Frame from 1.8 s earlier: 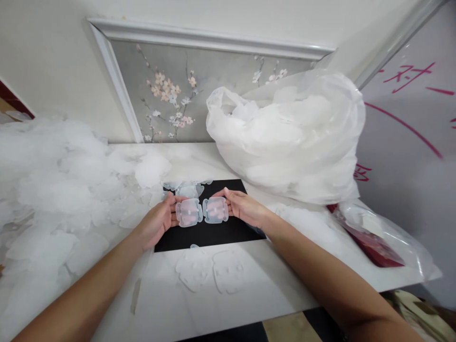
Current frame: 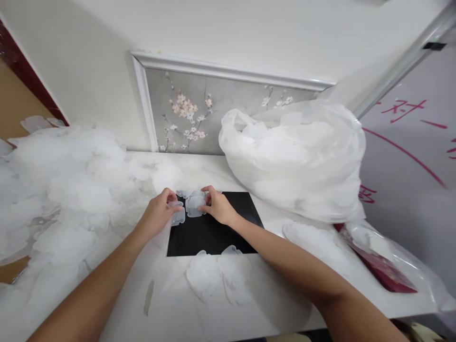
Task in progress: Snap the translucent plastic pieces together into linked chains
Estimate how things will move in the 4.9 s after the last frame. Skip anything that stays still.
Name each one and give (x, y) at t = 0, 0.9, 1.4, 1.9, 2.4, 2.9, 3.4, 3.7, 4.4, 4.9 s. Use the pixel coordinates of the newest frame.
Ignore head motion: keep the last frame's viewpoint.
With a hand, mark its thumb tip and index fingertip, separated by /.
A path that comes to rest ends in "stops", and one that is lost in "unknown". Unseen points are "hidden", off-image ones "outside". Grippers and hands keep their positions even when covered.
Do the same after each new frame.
translucent plastic piece: (177, 214) (199, 223) (200, 222) (200, 222) (205, 222) (197, 218) (197, 218) (204, 259) (206, 263) (206, 263)
translucent plastic piece: (196, 203) (226, 218) (226, 219) (225, 218) (225, 217) (224, 219) (225, 220) (236, 265) stops
translucent plastic piece: hidden hidden hidden hidden hidden hidden hidden hidden (188, 202) (196, 211)
translucent plastic piece: hidden hidden hidden hidden hidden hidden hidden hidden (204, 205) (217, 213)
left hand: (181, 206)/(177, 201) (195, 213)/(202, 195) (185, 230)/(205, 196) (186, 229)/(209, 203) (198, 223)/(207, 226) (200, 204)/(195, 208) (196, 201)/(201, 205) (210, 241)/(216, 235) (195, 209)/(196, 213) (195, 210)/(191, 206)
right hand: (201, 207)/(200, 193) (235, 207)/(228, 202) (247, 230)/(225, 202) (240, 228)/(225, 202) (233, 223)/(226, 214) (234, 208)/(227, 208) (234, 210)/(229, 208) (234, 239)/(230, 240) (206, 206)/(206, 209) (222, 212)/(220, 202)

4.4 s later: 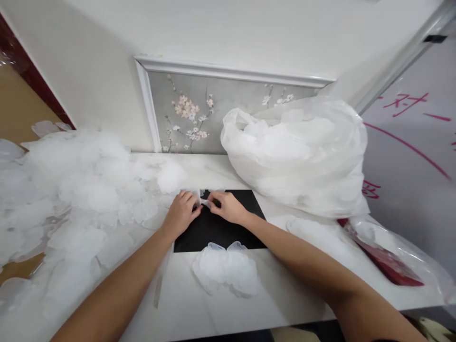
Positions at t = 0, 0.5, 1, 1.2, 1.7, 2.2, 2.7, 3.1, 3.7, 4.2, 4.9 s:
translucent plastic piece: (192, 199) (199, 209) (196, 205) (198, 206) (198, 205) (199, 204) (200, 222) (196, 219) (198, 211) (195, 199) (198, 203)
translucent plastic piece: (207, 202) (220, 210) (223, 206) (224, 205) (222, 205) (223, 202) (228, 215) (227, 212) (227, 206) (222, 203) (222, 204)
left hand: (199, 207)/(200, 210) (199, 207)/(195, 203) (192, 207)/(192, 194) (190, 214)/(196, 192) (193, 218)/(201, 190) (202, 214)/(203, 193) (196, 216)/(197, 224) (199, 210)/(195, 217) (198, 209)/(188, 211) (200, 199)/(189, 201) (186, 187)/(202, 192)
right hand: (210, 203)/(209, 207) (226, 209)/(224, 199) (235, 202)/(230, 195) (236, 205)/(230, 195) (239, 214)/(229, 192) (230, 212)/(225, 197) (236, 214)/(239, 221) (242, 210)/(242, 219) (239, 204)/(245, 217) (233, 199)/(233, 199) (234, 200)/(230, 198)

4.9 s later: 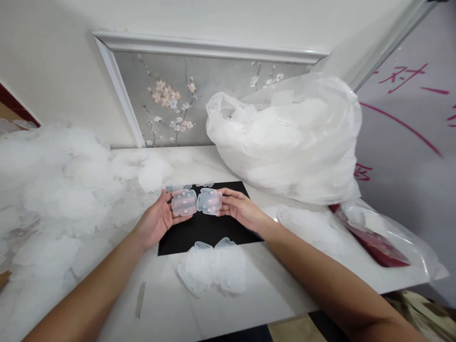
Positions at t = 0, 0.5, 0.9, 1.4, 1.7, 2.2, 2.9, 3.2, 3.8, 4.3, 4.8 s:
translucent plastic piece: (184, 202) (184, 203) (187, 208) (197, 259) stops
translucent plastic piece: (209, 201) (209, 202) (220, 230) (228, 256) stops
translucent plastic piece: hidden hidden hidden hidden (164, 194) (182, 210) (182, 206) (182, 205) stops
translucent plastic piece: hidden hidden hidden hidden (202, 184) (208, 198) (207, 204) (207, 205) (205, 203) (208, 198) (209, 200)
left hand: (166, 187)/(186, 191) (166, 186)/(186, 190) (175, 194)/(189, 195) (190, 218)/(195, 214) (181, 204)/(181, 197) (184, 208)/(182, 205) (177, 196)/(181, 191) (175, 204)/(181, 188) (181, 212)/(186, 200) (180, 199)/(179, 197) (167, 191)/(183, 194)
right hand: (219, 197)/(216, 196) (218, 199)/(215, 197) (219, 221)/(216, 220) (209, 196)/(207, 194) (198, 186)/(194, 188) (215, 201)/(212, 194) (216, 192)/(210, 185) (216, 197)/(210, 187) (214, 206)/(207, 205) (216, 192)/(215, 191) (218, 189)/(215, 192)

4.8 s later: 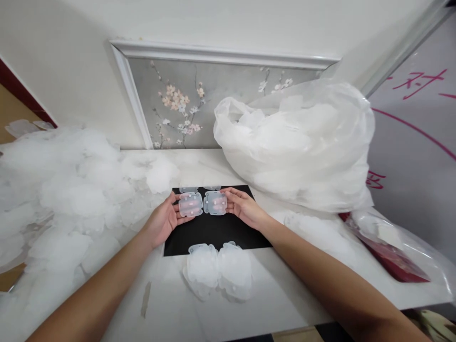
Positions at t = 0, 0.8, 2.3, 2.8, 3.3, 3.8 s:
translucent plastic piece: (190, 203) (203, 262) stops
translucent plastic piece: (215, 202) (235, 261) stops
translucent plastic piece: (188, 188) (188, 188) (187, 206) (188, 205) (193, 208) (189, 205)
translucent plastic piece: (212, 186) (212, 186) (217, 201) stops
left hand: (174, 191)/(189, 195) (197, 211)/(196, 207) (184, 213)/(191, 194) (179, 219)/(189, 190) (189, 205)/(188, 208) (181, 196)/(189, 194)
right hand: (224, 192)/(222, 195) (217, 206)/(212, 201) (228, 207)/(223, 191) (228, 211)/(218, 191) (221, 199)/(221, 201) (225, 189)/(218, 193)

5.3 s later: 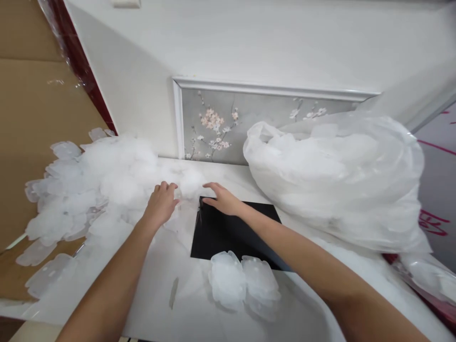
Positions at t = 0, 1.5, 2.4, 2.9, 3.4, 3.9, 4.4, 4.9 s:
translucent plastic piece: hidden (233, 215) (222, 212) (226, 214) (224, 220) (224, 221) (220, 210) (215, 213)
left hand: (181, 200)/(182, 192) (223, 212)/(224, 207) (214, 216)/(224, 211) (213, 218)/(226, 215) (212, 224)/(219, 224) (215, 230)/(226, 218) (214, 205)/(213, 211) (211, 201)/(216, 203)
right hand: (203, 199)/(201, 187) (245, 213)/(238, 213) (248, 229)/(247, 218) (261, 222)/(247, 213) (260, 222)/(249, 209) (260, 222)/(247, 208) (251, 216)/(249, 217) (250, 209)/(244, 206)

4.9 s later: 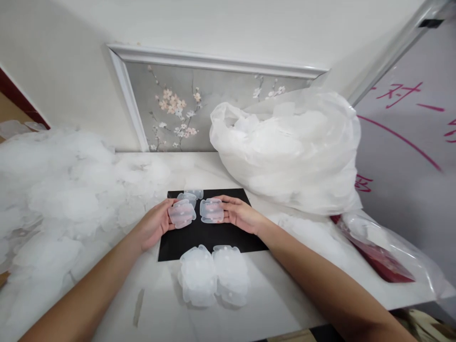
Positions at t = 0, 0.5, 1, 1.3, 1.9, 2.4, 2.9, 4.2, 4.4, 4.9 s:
translucent plastic piece: (182, 214) (184, 215) (186, 217) (186, 217) (184, 212) (189, 226) (193, 250) (196, 268) stops
translucent plastic piece: (212, 210) (212, 211) (212, 212) (212, 213) (215, 209) (217, 219) (225, 244) (229, 258) stops
translucent plastic piece: (187, 198) (187, 198) (187, 198) (187, 198) (187, 198) (187, 198) (187, 198) (180, 212) (180, 210) (183, 209)
translucent plastic piece: (195, 192) (195, 192) (195, 192) (195, 192) (195, 192) (195, 192) (195, 192) (206, 203) stops
left hand: (176, 201)/(182, 202) (175, 197)/(188, 203) (174, 197)/(190, 203) (176, 197)/(190, 203) (187, 215)/(181, 209) (186, 224)/(179, 228) (183, 243)/(189, 252) (181, 203)/(177, 205) (179, 200)/(173, 203) (176, 197)/(180, 195)
right hand: (217, 202)/(212, 201) (220, 192)/(211, 201) (221, 194)/(211, 202) (218, 201)/(211, 203) (217, 213)/(223, 206) (216, 215)/(227, 219) (228, 238)/(228, 242) (213, 205)/(214, 201) (214, 204)/(215, 201) (219, 213)/(214, 200)

